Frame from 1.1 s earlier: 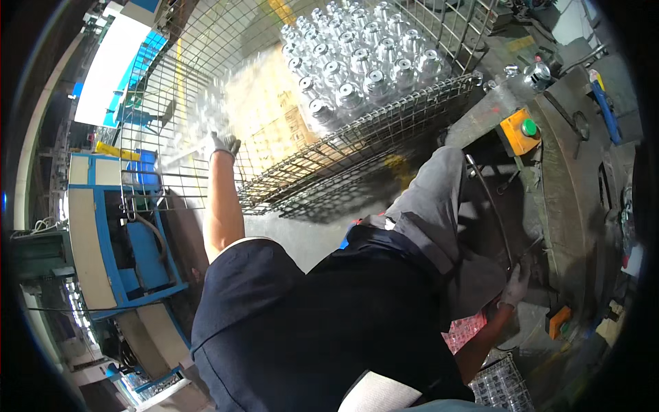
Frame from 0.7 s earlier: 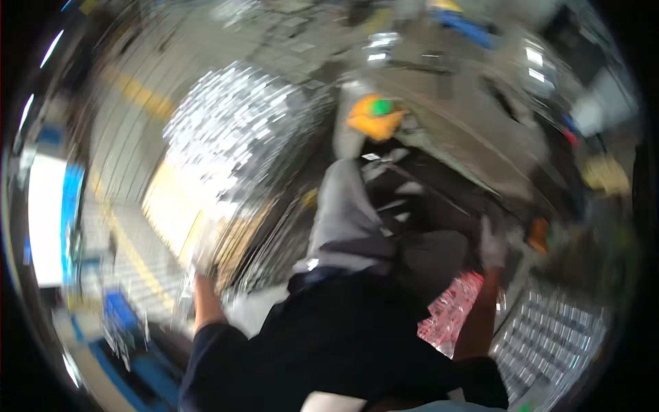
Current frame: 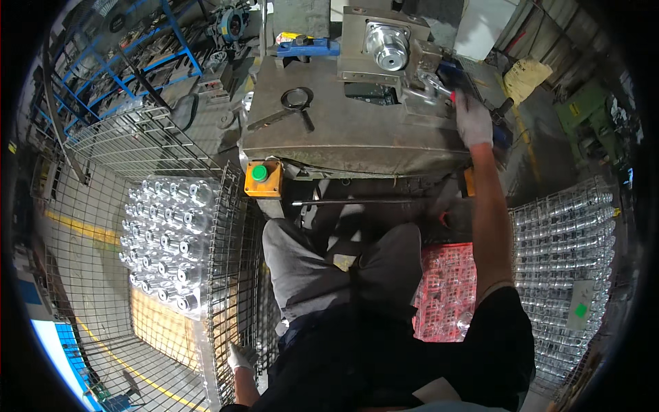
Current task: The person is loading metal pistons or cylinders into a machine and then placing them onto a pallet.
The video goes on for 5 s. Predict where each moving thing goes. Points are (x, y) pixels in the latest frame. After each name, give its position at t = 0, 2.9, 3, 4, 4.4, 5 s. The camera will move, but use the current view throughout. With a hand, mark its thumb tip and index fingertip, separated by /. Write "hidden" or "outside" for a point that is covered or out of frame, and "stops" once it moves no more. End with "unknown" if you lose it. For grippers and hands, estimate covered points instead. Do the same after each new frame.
shiny metal cylinder: (388, 48) (452, 321) (457, 319) hidden hidden hidden
shiny metal cylinder: hidden (390, 220) (387, 214) (385, 48) (391, 54) (377, 47)
left hand: (227, 344)/(238, 345) (369, 212)/(390, 217) (367, 204)/(392, 205) (373, 52)/(394, 52) (380, 52)/(400, 62) (354, 81)/(341, 72)
right hand: (453, 93)/(456, 98) (455, 335)/(451, 336) (450, 329)/(462, 331) (429, 230)/(439, 217) (458, 95)/(463, 86) (454, 88)/(458, 80)

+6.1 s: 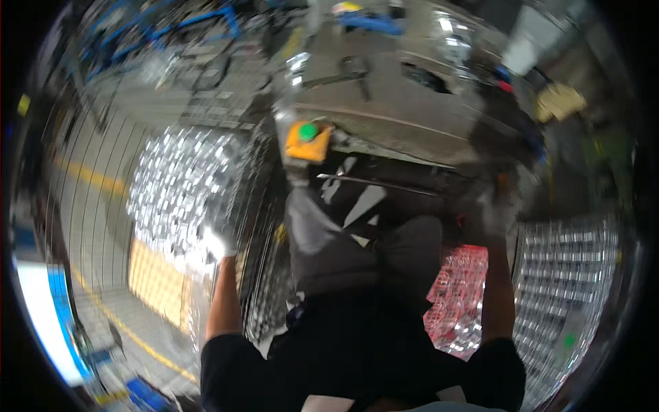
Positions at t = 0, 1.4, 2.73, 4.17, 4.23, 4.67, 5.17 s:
shiny metal cylinder: (455, 41) (468, 44) (495, 172) (419, 350) (417, 350) (417, 350) hidden
shiny metal cylinder: hidden (207, 217) (297, 187) (446, 182) (449, 165) (466, 56) (450, 39)
left hand: (234, 212)/(219, 203) (206, 214)/(189, 213) (281, 190)/(263, 168) (415, 162)/(428, 162) (420, 145)/(432, 143) (451, 45)/(462, 59) (439, 53)/(450, 50)
right hand: (496, 193)/(511, 182) (452, 42)/(481, 55) (468, 175)/(501, 168) (419, 343)/(425, 344) (421, 340)/(430, 339) (454, 269)/(466, 262) (498, 177)/(513, 164)

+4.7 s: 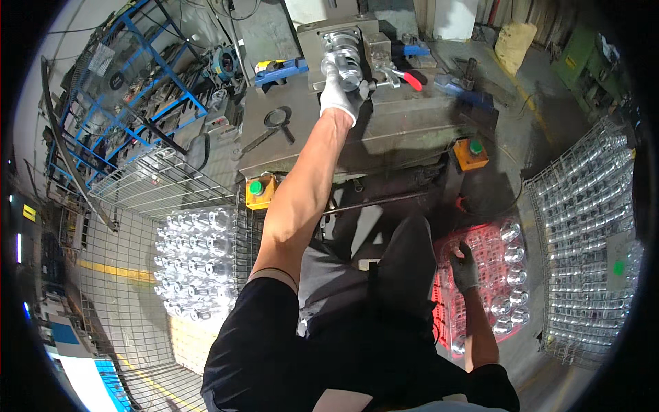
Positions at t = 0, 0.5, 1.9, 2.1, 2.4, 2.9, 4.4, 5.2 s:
red-handled toggle clamp: (411, 80) (411, 80) (411, 80) (411, 80) (411, 80) (403, 65) (413, 77) (413, 77)
shiny metal cylinder: (345, 62) (341, 51) (342, 55) (342, 55) (342, 55) (342, 55) (339, 63) (503, 329)
shiny metal cylinder: hidden hidden hidden hidden hidden (227, 275) (209, 271) (332, 230)
left hand: (327, 61)/(348, 66) (341, 69)/(346, 60) (285, 203)/(262, 177) (293, 202)/(263, 178) (273, 261)/(252, 253) (233, 281)/(218, 282) (210, 269)/(197, 273) (311, 227)/(326, 223)
right hand: (451, 255)/(462, 242) (426, 152)/(438, 130) (458, 156)/(472, 136) (458, 156)/(472, 133) (444, 186)/(461, 167) (402, 58)/(409, 59) (328, 76)/(354, 71) (489, 324)/(501, 328)

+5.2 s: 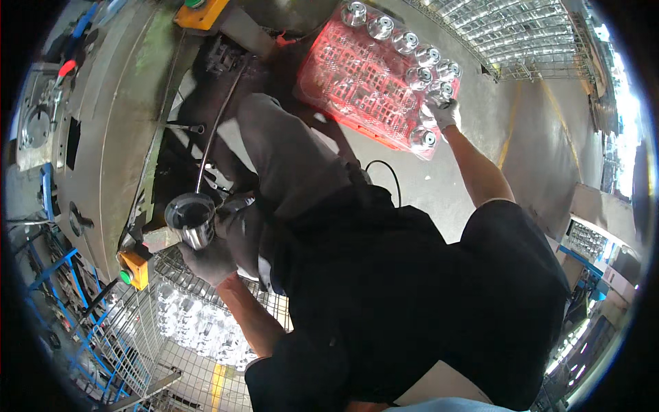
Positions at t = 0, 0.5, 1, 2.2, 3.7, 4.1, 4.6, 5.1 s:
shiny metal cylinder: (193, 219) (192, 184) (108, 207) (40, 125) (30, 135) stops
left hand: (179, 244)/(184, 222) (199, 190)/(189, 178) (107, 227)/(105, 191) (40, 129)/(52, 106) (154, 255)/(121, 266) (186, 265)/(168, 279) (219, 308)/(217, 318) (188, 293)/(186, 310)
right hand: (421, 102)/(437, 94) (412, 99)/(425, 82) (398, 73)/(402, 66) (90, 78)/(80, 55) (210, 25)/outside (208, 32)/outside (96, 24)/(93, 4) (83, 41)/(105, 14)

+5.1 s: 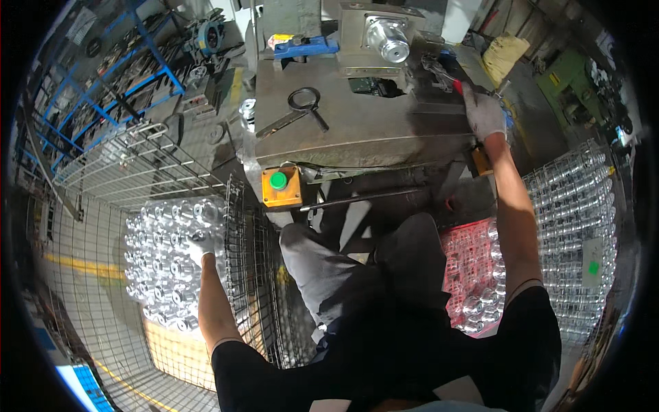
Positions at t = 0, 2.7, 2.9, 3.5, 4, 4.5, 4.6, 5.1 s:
red-handled toggle clamp: (458, 88) hidden (494, 102) (494, 102) (479, 84) (450, 65) (446, 71) (446, 71)
shiny metal cylinder: (389, 40) (463, 308) (471, 314) (471, 314) hidden hidden hidden hidden
shiny metal cylinder: (199, 239) (403, 193) (383, 122) (389, 47) (390, 41) (382, 42) stops
left hand: (208, 236)/(186, 237) (376, 196)/(377, 181) (357, 123)/(368, 113) (380, 46)/(388, 57) (377, 37)/(388, 48) (373, 58)/(358, 62) (359, 99)/(336, 89) (322, 200)/(292, 170)
right hand: (461, 88)/(469, 91) (445, 315)/(455, 310) (446, 292)/(461, 283) (461, 232)/(469, 218) (455, 63)/(453, 61) (444, 52)/(444, 45) (455, 78)/(457, 70) (475, 148)/(482, 133)

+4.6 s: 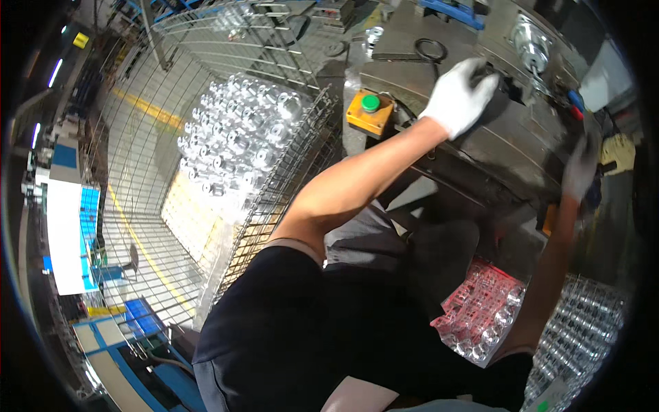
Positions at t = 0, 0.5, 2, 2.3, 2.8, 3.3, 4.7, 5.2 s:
red-handled toggle clamp: (577, 111) (577, 111) hidden (591, 123) (580, 138) (580, 138) (580, 138) hidden
shiny metal cylinder: (531, 46) (531, 46) (531, 46) (531, 46) (531, 46) (549, 53) (469, 338) (466, 335)
shiny metal cylinder: hidden hidden hidden hidden (217, 194) (215, 183) (421, 185) (454, 223)
left hand: (493, 81)/(477, 60) (407, 147)/(398, 104) (301, 177)/(288, 162) (257, 183)/(239, 179) (215, 184)/(209, 186) (215, 179)/(203, 179) (415, 182)/(427, 179) (438, 214)/(450, 204)
right hand: (582, 135)/(588, 131) (558, 214)/(573, 206) (587, 138)/(593, 127) (592, 124)/(597, 115) (545, 116)/(560, 114) (545, 47)/(548, 63) (469, 335)/(474, 345) (469, 323)/(481, 324)

